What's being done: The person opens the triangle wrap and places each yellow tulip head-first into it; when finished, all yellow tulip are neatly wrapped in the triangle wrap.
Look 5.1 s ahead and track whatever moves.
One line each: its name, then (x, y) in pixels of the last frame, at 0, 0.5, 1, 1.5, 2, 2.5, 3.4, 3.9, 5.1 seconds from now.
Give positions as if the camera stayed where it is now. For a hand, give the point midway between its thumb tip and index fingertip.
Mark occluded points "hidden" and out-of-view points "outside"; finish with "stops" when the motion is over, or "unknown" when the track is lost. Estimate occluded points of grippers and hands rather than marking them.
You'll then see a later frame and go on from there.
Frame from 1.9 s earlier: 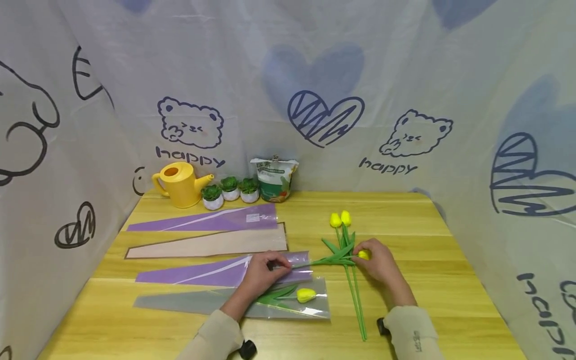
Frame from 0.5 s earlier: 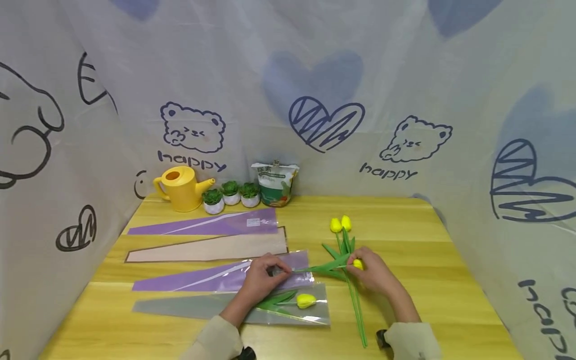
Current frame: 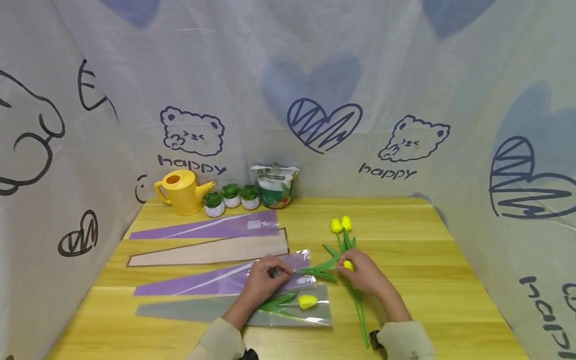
yellow tulip with green stem: (316, 270) (307, 272) (300, 273) (297, 274) (295, 274) (295, 274) (295, 273) (295, 272) (285, 270)
right hand: (333, 263) (324, 265) (316, 267) (312, 267) (309, 268) (308, 268) (321, 264) (320, 262) (311, 262)

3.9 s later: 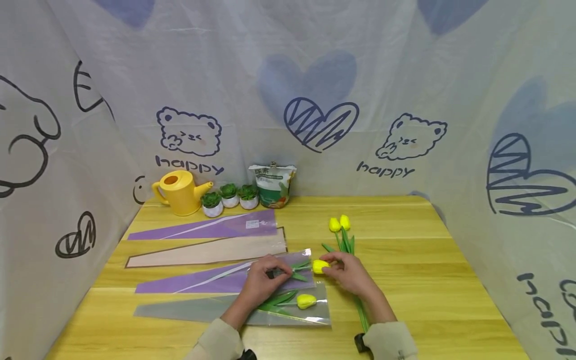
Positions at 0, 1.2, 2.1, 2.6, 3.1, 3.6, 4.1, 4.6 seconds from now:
yellow tulip with green stem: (293, 271) (284, 270) (287, 270) (281, 272) stops
right hand: (318, 261) (310, 261) (312, 261) (306, 263) (304, 264) (303, 265) (307, 262) (317, 255)

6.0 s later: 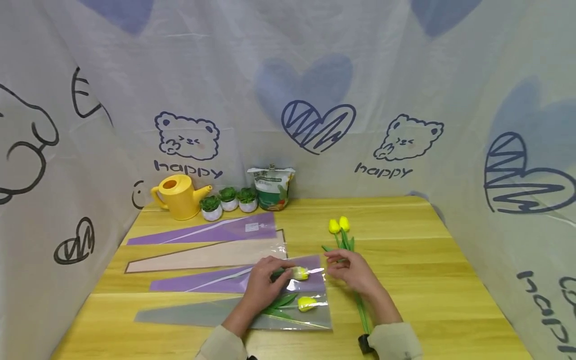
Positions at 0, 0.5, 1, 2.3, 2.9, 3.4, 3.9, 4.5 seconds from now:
yellow tulip with green stem: (349, 248) (349, 248) (349, 248) (346, 271) (344, 270) (346, 270) (348, 267) (349, 266)
left hand: (292, 263) (275, 246) (268, 243) (267, 249) (267, 247) (267, 249) (264, 245) (268, 239)
right hand: (324, 258) (353, 255) (354, 265) (350, 269) (351, 269) (353, 269) (353, 268) (353, 263)

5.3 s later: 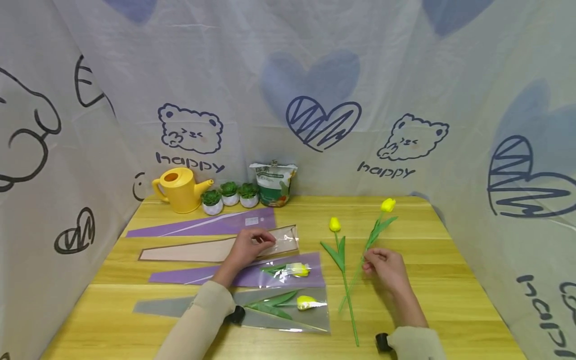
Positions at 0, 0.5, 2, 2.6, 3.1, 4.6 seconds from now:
yellow tulip with green stem: (366, 252) (370, 242) (342, 237) (327, 242) (320, 243) (309, 251)
beige triangular flower wrap with brown edge: (225, 248) (227, 249) (236, 252) (241, 252) stops
left hand: (274, 238) (275, 240) (284, 245) (289, 246) stops
right hand: (359, 249) (361, 239) (337, 235) (324, 240) (316, 242) (317, 243)

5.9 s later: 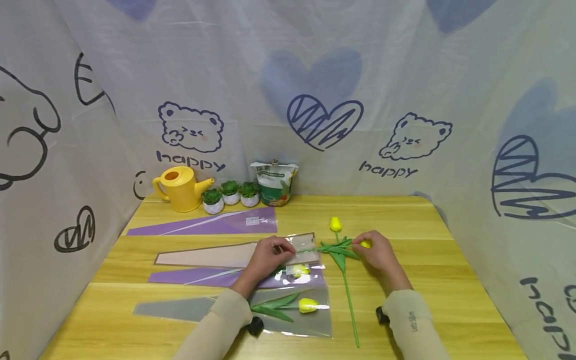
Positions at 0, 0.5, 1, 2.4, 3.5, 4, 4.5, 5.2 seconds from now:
yellow tulip with green stem: (312, 251) (312, 250) (313, 247) (292, 249) (288, 250) (291, 249) (285, 250) (274, 251)
beige triangular flower wrap with brown edge: (241, 255) (242, 255) (243, 255) (249, 254) (252, 256) stops
right hand: (348, 242) (348, 244) (348, 243) (326, 242) (322, 242) (337, 231) (331, 234) (325, 239)

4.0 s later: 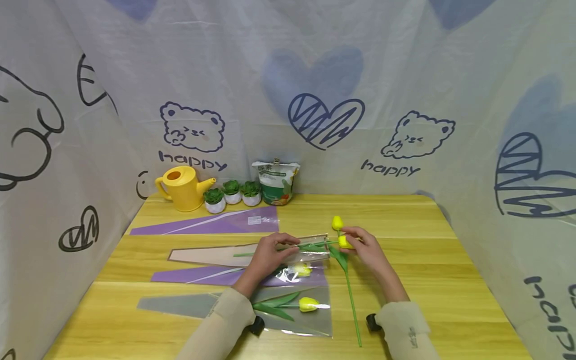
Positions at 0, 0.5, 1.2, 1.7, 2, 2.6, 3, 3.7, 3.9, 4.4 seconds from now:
yellow tulip with green stem: (292, 248) (287, 250) (275, 250) (271, 250) (270, 251) (262, 251) (260, 251) (254, 251) stops
right hand: (339, 230) (333, 233) (327, 238) (327, 238) (325, 239) (323, 233) (316, 239) (315, 238) (320, 237) (334, 240)

